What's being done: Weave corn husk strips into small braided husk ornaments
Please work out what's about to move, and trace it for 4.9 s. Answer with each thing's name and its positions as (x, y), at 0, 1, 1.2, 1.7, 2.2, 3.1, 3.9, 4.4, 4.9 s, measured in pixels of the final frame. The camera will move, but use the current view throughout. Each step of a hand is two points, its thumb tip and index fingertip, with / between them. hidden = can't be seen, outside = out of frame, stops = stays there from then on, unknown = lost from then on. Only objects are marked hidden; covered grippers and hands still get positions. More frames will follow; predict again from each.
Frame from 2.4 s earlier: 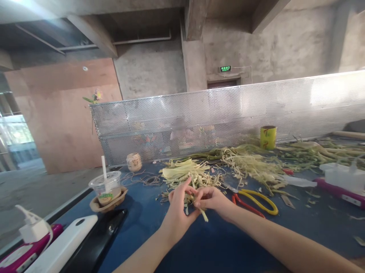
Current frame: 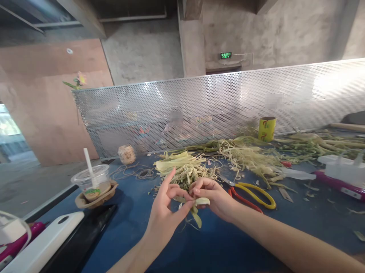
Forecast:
partly braided corn husk piece: (195, 205) (193, 201) (194, 201) (196, 201) (195, 205) (203, 214) (203, 222) (219, 253) (203, 216)
left hand: (190, 197)/(173, 169) (191, 200)/(171, 169) (191, 199)/(171, 168) (192, 201)/(173, 173) (188, 197)/(162, 166) (192, 209)/(180, 172) (192, 212)/(210, 222) (199, 233)/(231, 246) (194, 213)/(176, 175)
right hand: (194, 189)/(197, 193) (190, 197)/(191, 197) (191, 197)/(192, 198) (189, 198)/(192, 197) (194, 196)/(196, 197) (200, 208)/(202, 206) (206, 228)/(206, 223) (219, 256)/(221, 247) (203, 218)/(205, 216)

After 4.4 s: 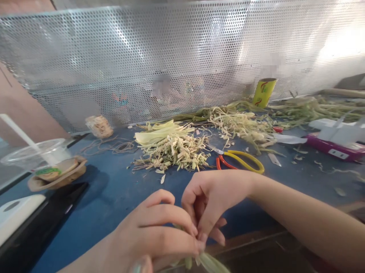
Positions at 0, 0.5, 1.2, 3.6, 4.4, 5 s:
partly braided corn husk piece: (197, 256) (178, 202) (171, 184) (164, 184) (170, 196) (164, 211)
left hand: (161, 242)/(216, 252) (167, 196)/(128, 148) (173, 175)/(148, 148) (166, 187)/(137, 142) (171, 195)/(163, 151) (170, 199)/(135, 143)
right hand: (198, 247)/(201, 237) (180, 200)/(183, 198) (175, 184)/(178, 187) (175, 186)/(173, 193) (177, 184)/(177, 193) (177, 206)/(158, 196)

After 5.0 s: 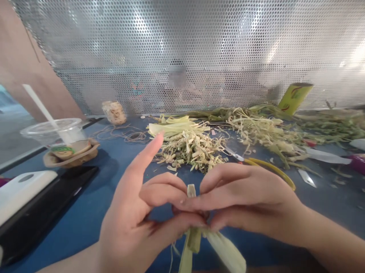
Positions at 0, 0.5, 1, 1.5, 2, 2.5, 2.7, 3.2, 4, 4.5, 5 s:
partly braided corn husk piece: (201, 230) (202, 232) (197, 197) (200, 188) (196, 198) (236, 219) (234, 213) (206, 185) (211, 196) (222, 210) (204, 189)
left hand: (203, 212)/(168, 132) (207, 232)/(166, 134) (187, 191)/(185, 169) (188, 179)/(165, 133) (190, 187)/(185, 139) (232, 207)/(279, 203) (241, 266)/(277, 215) (225, 236)/(236, 193) (194, 195)/(214, 200) (213, 235)/(239, 199) (197, 180)/(196, 143)
right hand: (210, 222)/(188, 205) (212, 228)/(199, 217) (200, 182)/(192, 176) (198, 171)/(197, 174) (201, 188)/(207, 185) (245, 216)/(228, 203) (238, 214)/(227, 203) (206, 190)/(209, 180) (208, 195)/(210, 189) (218, 209)/(218, 198) (206, 184)/(213, 181)

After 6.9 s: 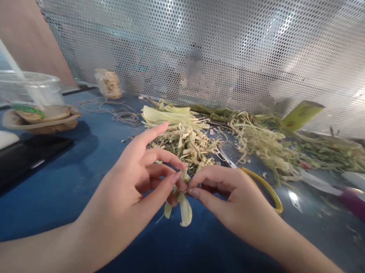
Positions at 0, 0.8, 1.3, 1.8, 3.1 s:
partly braided corn husk piece: (182, 196) (185, 194) (187, 193) (188, 197) (184, 207)
left hand: (183, 174)/(169, 126) (187, 181)/(161, 129) (189, 189)/(165, 128) (190, 188)/(173, 130) (204, 203)/(192, 151)
right hand: (190, 190)/(188, 199) (202, 187)/(192, 203) (206, 190)/(198, 213) (201, 189)/(193, 201) (202, 199)/(196, 210)

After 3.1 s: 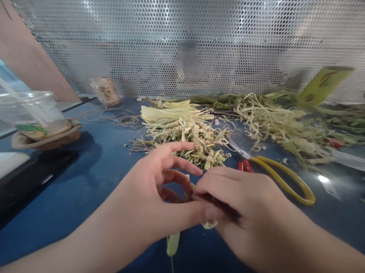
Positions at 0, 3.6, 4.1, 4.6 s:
left hand: (213, 207)/(193, 146) (183, 202)/(197, 191) (193, 214)/(200, 191) (181, 211)/(194, 202)
right hand: (212, 200)/(206, 214) (196, 224)/(207, 221) (199, 216)/(210, 228) (211, 210)/(211, 228)

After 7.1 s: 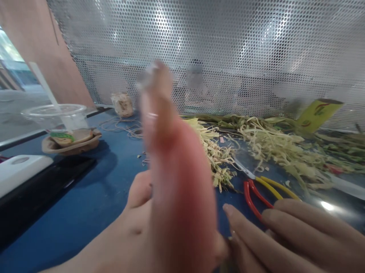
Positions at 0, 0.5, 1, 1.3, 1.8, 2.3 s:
partly braided corn husk piece: hidden (224, 240) (213, 229) (206, 221) (206, 192) (205, 182)
right hand: (245, 236)/(229, 227) (250, 251)/(224, 239) (228, 222)/(224, 228) (221, 210)/(222, 215) (229, 173)/(217, 164) (209, 182)/(211, 189)

